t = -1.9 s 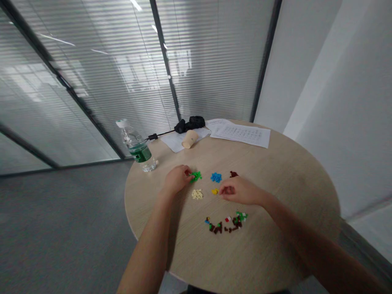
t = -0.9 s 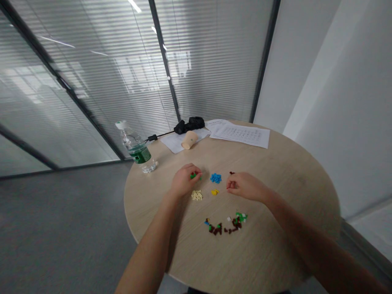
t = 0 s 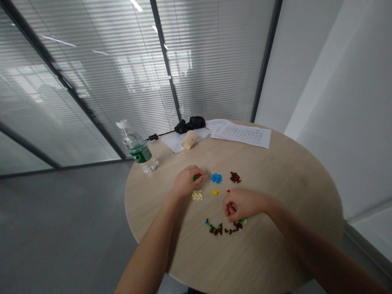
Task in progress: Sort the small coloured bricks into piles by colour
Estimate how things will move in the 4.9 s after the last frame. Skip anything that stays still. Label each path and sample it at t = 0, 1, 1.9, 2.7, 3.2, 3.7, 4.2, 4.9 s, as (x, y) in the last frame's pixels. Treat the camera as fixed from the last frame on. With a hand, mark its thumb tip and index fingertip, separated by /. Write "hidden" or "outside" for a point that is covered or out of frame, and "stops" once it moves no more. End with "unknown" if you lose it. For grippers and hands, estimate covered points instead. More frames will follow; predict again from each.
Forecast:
small white brick: (229, 218) (220, 188) (238, 190) hidden hidden (238, 191) stops
small white brick: (242, 215) (242, 215) (242, 215) (242, 215) (242, 212) (242, 186) (240, 191) hidden
small brown brick: hidden (234, 219) (234, 219) (234, 219) (234, 219) (234, 219) (233, 218) (225, 186)
left hand: (204, 176)/(204, 179) (220, 187)/(219, 193) (208, 182)/(210, 185) (209, 184)/(210, 186) (209, 184)/(210, 186) (215, 190)/(217, 191) (232, 220)/(236, 220) (226, 188)/(226, 191)
right hand: (232, 220)/(230, 221) (220, 188)/(221, 188) (241, 191)/(238, 192) (247, 214)/(243, 215) (247, 213)/(243, 211) (246, 187)/(242, 189) (241, 188)/(239, 191) (227, 189)/(223, 190)

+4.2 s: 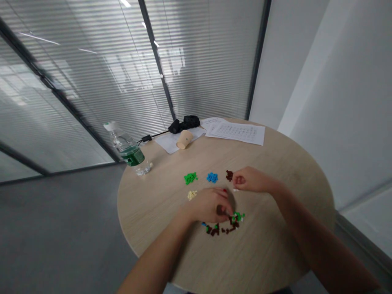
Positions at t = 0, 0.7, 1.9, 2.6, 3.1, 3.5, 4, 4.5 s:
small brown brick: (230, 217) (221, 186) (231, 172) hidden hidden hidden hidden hidden
small brown brick: hidden hidden (231, 222) (231, 223) (223, 185) (220, 179) (228, 171) (228, 175)
left hand: (229, 220)/(233, 219) (221, 188)/(222, 190) (227, 213)/(230, 214) (229, 225)/(230, 225) (222, 185)/(223, 188) (219, 181)/(219, 181) (218, 180)/(220, 179) (221, 183)/(223, 183)
right hand: (237, 187)/(235, 189) (223, 189)/(219, 190) (233, 174)/(230, 175) (232, 172)/(232, 175) (223, 176)/(222, 180) (219, 183)/(219, 181) (230, 172)/(229, 173) (230, 175)/(227, 177)

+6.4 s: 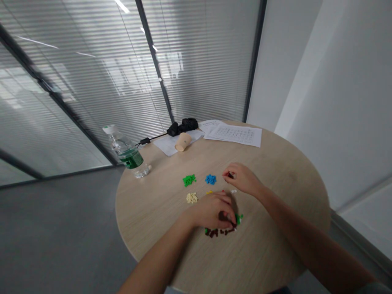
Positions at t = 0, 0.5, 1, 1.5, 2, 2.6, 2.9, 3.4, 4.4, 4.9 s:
small brown brick: (235, 225) (232, 213) (217, 179) (221, 171) (228, 172) hidden hidden hidden hidden hidden
small green brick: hidden hidden hidden hidden (233, 214) (233, 214) (233, 214) (232, 214) (186, 177) hidden
left hand: (234, 229)/(236, 227) (232, 216)/(235, 216) (219, 180)/(218, 182) (217, 176)/(217, 176) (213, 174)/(214, 175) (221, 189)/(223, 190) (231, 216)/(236, 216) (231, 213)/(232, 215) (184, 177)/(185, 178) (185, 176)/(186, 178)
right hand: (226, 176)/(225, 179) (225, 175)/(224, 176) (218, 182)/(213, 180) (223, 173)/(216, 171) (229, 173)/(227, 176) (228, 171)/(228, 173) (226, 172)/(224, 173) (225, 173)/(223, 175) (241, 221)/(234, 216) (238, 219)/(235, 217)

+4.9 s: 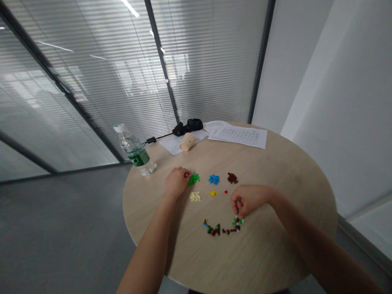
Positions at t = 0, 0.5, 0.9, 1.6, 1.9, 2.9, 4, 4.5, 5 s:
small green brick: hidden (238, 214) (237, 214) (219, 183) (218, 183) (192, 174) hidden hidden hidden
left hand: (189, 175)/(190, 177) (190, 175)/(191, 173) (191, 175)/(192, 174) (217, 184)/(218, 188) (217, 183)/(216, 187) (190, 174)/(191, 174) (196, 175)/(198, 176) stops
right hand: (241, 219)/(238, 217) (245, 213)/(238, 215) (242, 216)/(238, 216) (219, 184)/(220, 186) (219, 184)/(218, 185) (225, 189)/(223, 191) (241, 220)/(235, 218) (239, 223)/(233, 220) (237, 224)/(235, 221)

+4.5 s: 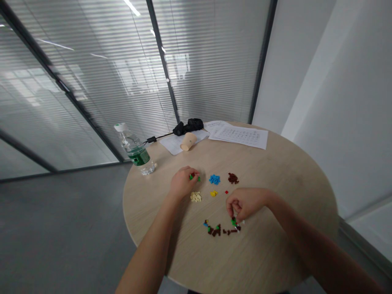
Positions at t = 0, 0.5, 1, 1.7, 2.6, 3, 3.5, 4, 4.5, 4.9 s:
small brown brick: (233, 218) (235, 219) (230, 209) (217, 185) (234, 174) (235, 175) hidden hidden hidden hidden
left hand: (197, 175)/(199, 176) (197, 175)/(199, 176) (201, 174)/(203, 175) (219, 188)/(218, 194) (215, 180)/(217, 183) stops
right hand: (240, 223)/(233, 220) (238, 224)/(235, 222) (232, 212)/(231, 212) (219, 188)/(217, 186) (236, 177)/(234, 178) (236, 178)/(234, 178) (232, 194)/(231, 194) (229, 186)/(227, 187) (230, 184)/(229, 187) (239, 215)/(235, 217)

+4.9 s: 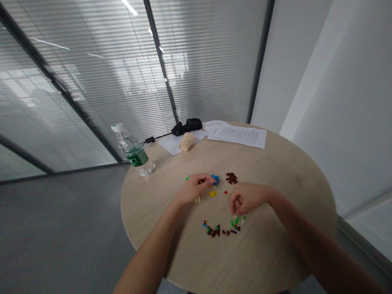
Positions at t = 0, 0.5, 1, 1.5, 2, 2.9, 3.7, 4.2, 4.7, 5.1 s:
small white brick: (235, 216) (236, 215) (236, 182) (237, 190) (237, 191) hidden hidden hidden hidden hidden
small green brick: hidden hidden hidden hidden hidden (226, 200) (192, 175) hidden hidden hidden
small green brick: hidden hidden hidden hidden (236, 220) (236, 220) (236, 220) (234, 217) (221, 183) (196, 173)
left hand: (214, 181)/(216, 184) (214, 181)/(217, 184) (214, 182)/(217, 185) (214, 183)/(216, 186) (217, 191)/(221, 193) (225, 201)/(227, 206) (191, 176)/(191, 177) (194, 174)/(195, 175) (222, 185)/(222, 192) (195, 173)/(197, 172)
right hand: (239, 215)/(234, 217) (239, 213)/(237, 217) (238, 182)/(236, 184) (240, 190)/(239, 193) (238, 188)/(234, 191) (231, 188)/(230, 190) (240, 221)/(234, 220) (238, 217)/(234, 220) (220, 186)/(219, 188) (223, 182)/(220, 183)

